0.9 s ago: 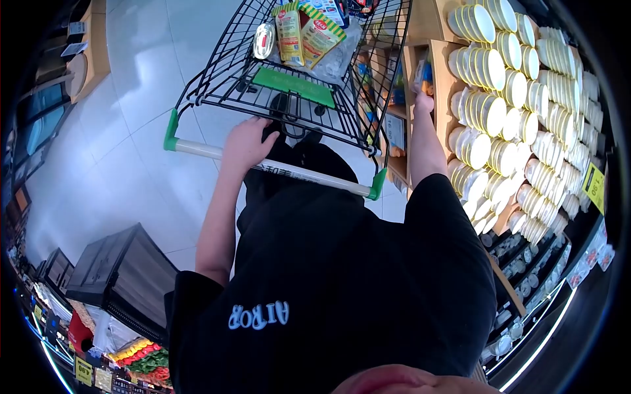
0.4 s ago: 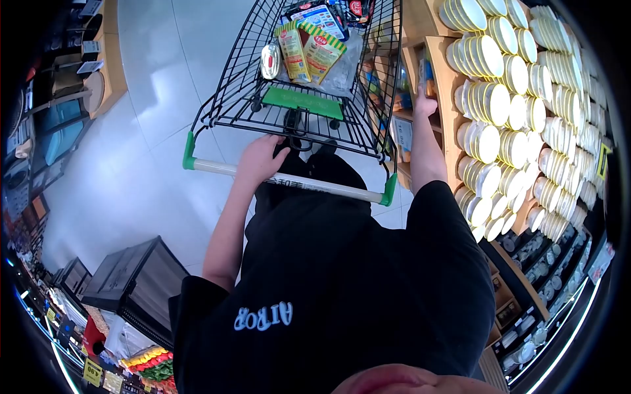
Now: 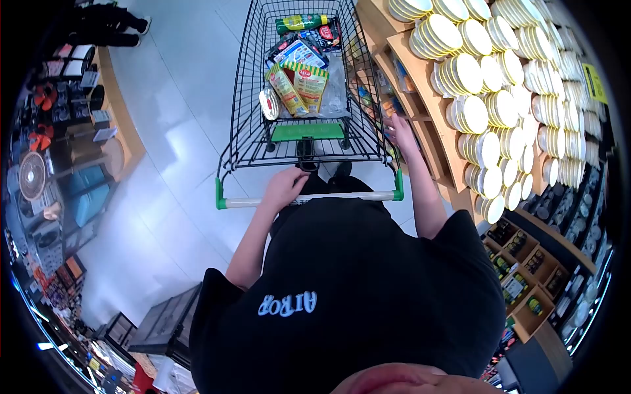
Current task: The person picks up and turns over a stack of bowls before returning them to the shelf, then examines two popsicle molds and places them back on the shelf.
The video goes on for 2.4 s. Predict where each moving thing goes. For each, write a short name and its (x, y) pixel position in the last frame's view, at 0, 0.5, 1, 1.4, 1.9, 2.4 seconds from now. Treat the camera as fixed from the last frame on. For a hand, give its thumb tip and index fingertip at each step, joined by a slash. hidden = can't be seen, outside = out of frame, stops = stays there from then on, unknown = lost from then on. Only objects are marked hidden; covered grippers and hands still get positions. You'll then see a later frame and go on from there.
black wire shopping cart with green trim: (306, 103) (311, 90) (315, 95) (318, 114) (315, 148) (306, 172)
left hand: (305, 179)/(305, 175) (286, 140)/(282, 142) (291, 144)/(282, 150) (289, 149)/(283, 149) (235, 177)/(227, 176) (234, 202)/(228, 202)
right hand: (390, 115)/(388, 120) (381, 156)/(396, 146) (384, 159)/(398, 151) (382, 168)/(397, 161) (372, 206)/(384, 202) (362, 227)/(381, 221)

